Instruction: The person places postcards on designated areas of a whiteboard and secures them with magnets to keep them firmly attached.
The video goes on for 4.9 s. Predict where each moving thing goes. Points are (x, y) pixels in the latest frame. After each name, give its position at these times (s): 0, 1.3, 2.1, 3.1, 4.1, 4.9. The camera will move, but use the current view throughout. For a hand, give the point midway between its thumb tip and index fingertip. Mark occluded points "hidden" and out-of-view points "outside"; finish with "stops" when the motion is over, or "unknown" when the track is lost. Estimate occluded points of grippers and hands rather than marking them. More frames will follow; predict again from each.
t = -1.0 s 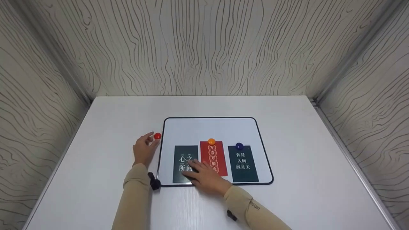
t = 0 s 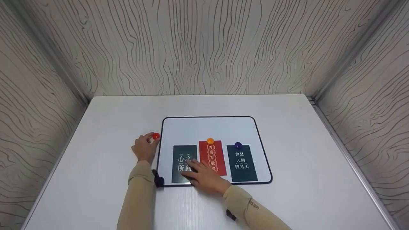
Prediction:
red round magnet: (156, 136) (153, 134) (158, 134) (166, 135) (176, 138) (181, 141)
left hand: (162, 141) (160, 140) (165, 140) (172, 141) (182, 144) (188, 147)

